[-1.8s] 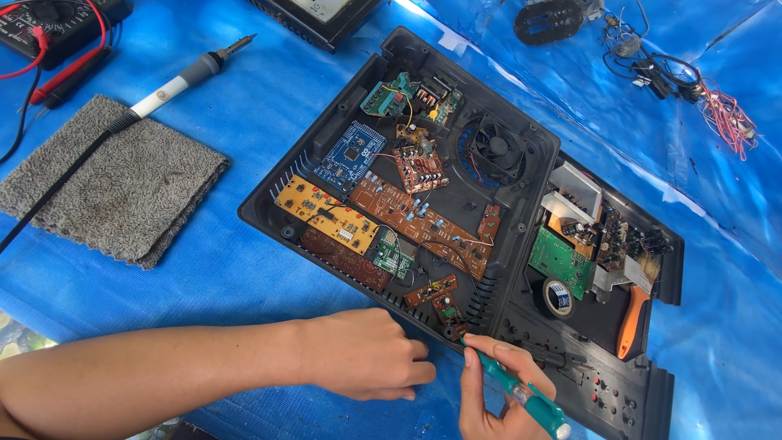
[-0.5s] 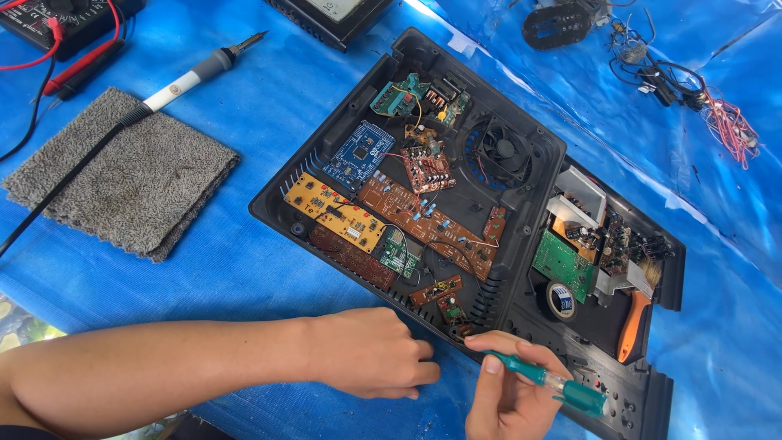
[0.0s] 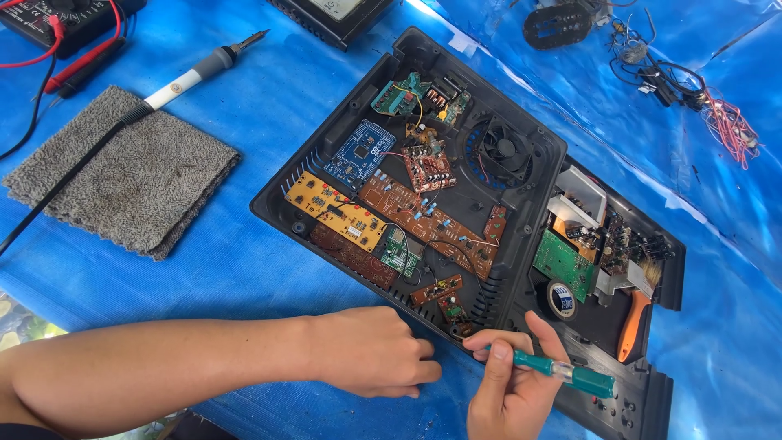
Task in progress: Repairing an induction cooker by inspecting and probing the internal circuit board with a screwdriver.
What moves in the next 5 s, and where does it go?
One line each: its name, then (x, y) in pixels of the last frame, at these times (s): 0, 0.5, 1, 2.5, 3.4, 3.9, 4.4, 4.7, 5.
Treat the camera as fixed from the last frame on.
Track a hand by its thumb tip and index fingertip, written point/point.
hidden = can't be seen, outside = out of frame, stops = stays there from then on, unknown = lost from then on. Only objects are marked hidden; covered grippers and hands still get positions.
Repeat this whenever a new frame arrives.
teal tester screwdriver: (547, 367) (549, 362) (547, 370) (537, 378) (579, 383) (578, 398) (554, 397) stops
left hand: (416, 395)/(416, 372) (416, 394)/(418, 371) (417, 394)/(419, 371) (416, 392)/(422, 370) (429, 410)/(412, 383) (469, 411)/(463, 368) (469, 383)/(452, 381) (477, 378)/(462, 391) (478, 376)/(466, 389)
right hand: (505, 342)/(530, 314) (491, 337)/(516, 317) (487, 344)/(520, 325) (487, 349)/(511, 333) (535, 365)/(571, 341) (532, 385)/(566, 356) (555, 386)/(526, 376) stops

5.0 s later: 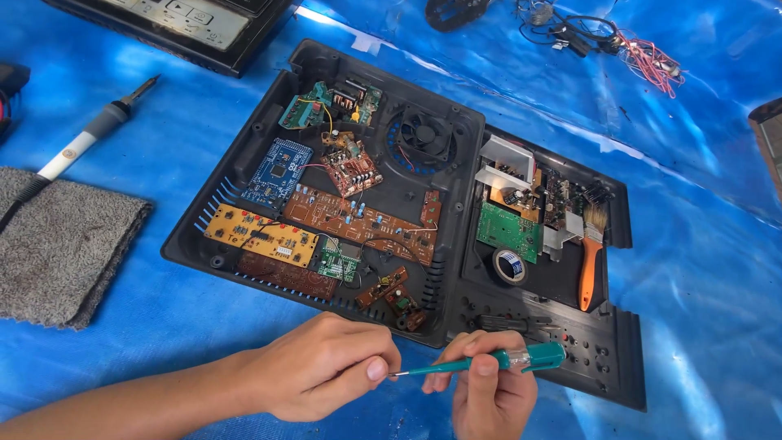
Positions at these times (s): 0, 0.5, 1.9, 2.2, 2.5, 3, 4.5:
teal tester screwdriver: (489, 362) (487, 363) (511, 366) (516, 367) stops
left hand: (385, 362)/(392, 377) (379, 362)/(383, 380) (382, 378)/(372, 385) (391, 357)/(392, 369) (393, 365)/(399, 379) (378, 408)/(393, 395) (360, 437)/(393, 422)
right hand: (483, 352)/(467, 351) (484, 352)/(464, 350) (516, 356)/(494, 355) (520, 356)/(497, 355) (522, 356)/(498, 355) (524, 355)/(497, 356) (518, 354)/(497, 355)

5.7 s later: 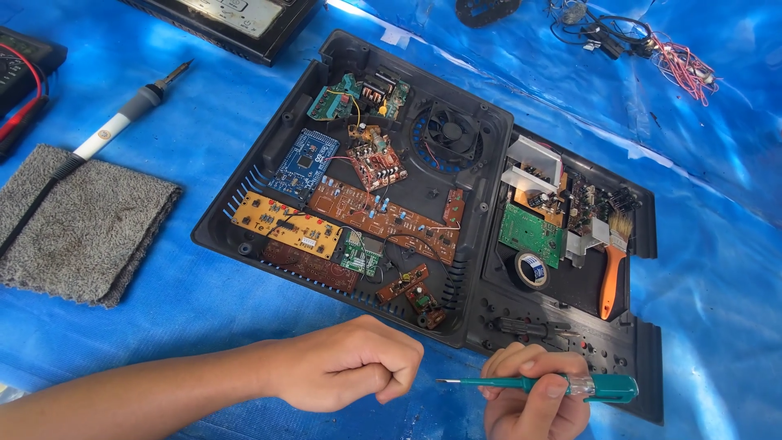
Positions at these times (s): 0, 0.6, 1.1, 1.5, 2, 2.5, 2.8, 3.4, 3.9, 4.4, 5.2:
left hand: (385, 374)/(377, 402) (419, 417)/(397, 400) (412, 436)/(406, 421) (413, 435)/(398, 414) (417, 422)/(386, 399) (418, 416)/(394, 394) (414, 430)/(415, 420) (377, 403)/(398, 438) (411, 429)/(378, 411) (413, 416)/(360, 395) (411, 438)/(408, 422)

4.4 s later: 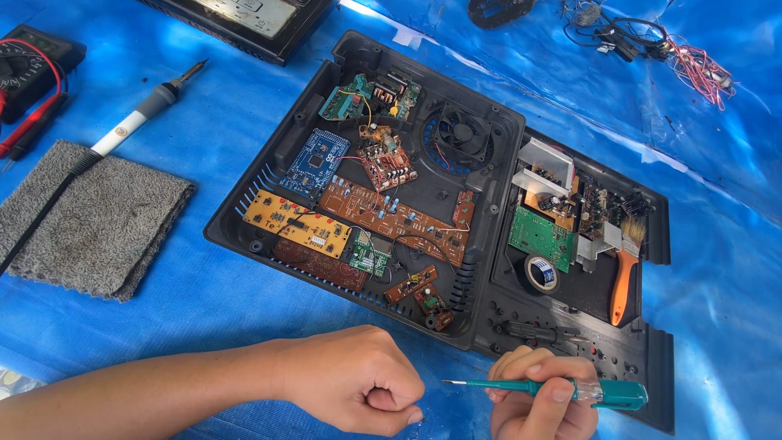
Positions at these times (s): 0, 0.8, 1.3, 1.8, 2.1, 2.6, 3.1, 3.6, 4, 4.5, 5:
left hand: (421, 418)/(368, 395) outside/(415, 424) (394, 412)/(411, 436) (412, 423)/(422, 430) (414, 429)/(389, 412) (414, 423)/(378, 408) stops

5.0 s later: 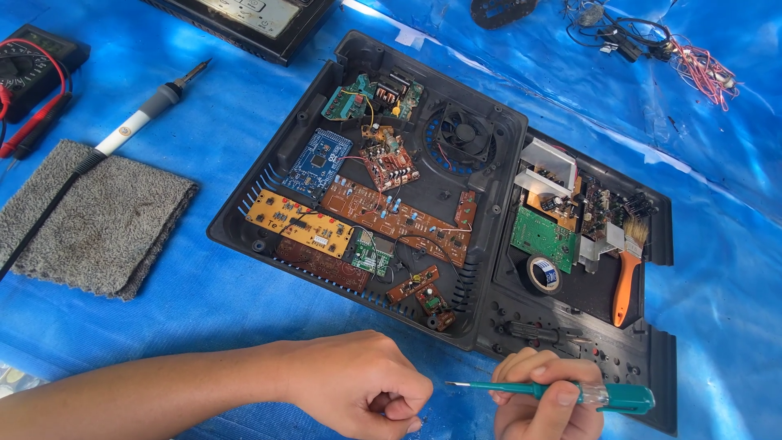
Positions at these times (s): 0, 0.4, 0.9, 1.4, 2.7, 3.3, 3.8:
teal tester screwdriver: (562, 394) (561, 393) (562, 392) (561, 392) (536, 381) (522, 378) (518, 376)
left hand: (415, 423)/(381, 410) (413, 422)/(380, 409) (412, 421)/(381, 409) (413, 424)/(380, 410) (417, 426)/(380, 411) (425, 436)/(385, 417) (423, 438)/(388, 423)
right hand: (565, 380)/(537, 375) (562, 378)/(537, 374) (565, 377)/(539, 373) (562, 377)/(538, 373) (535, 366)/(512, 367) (516, 364)/(496, 364) (509, 363)/(490, 362)

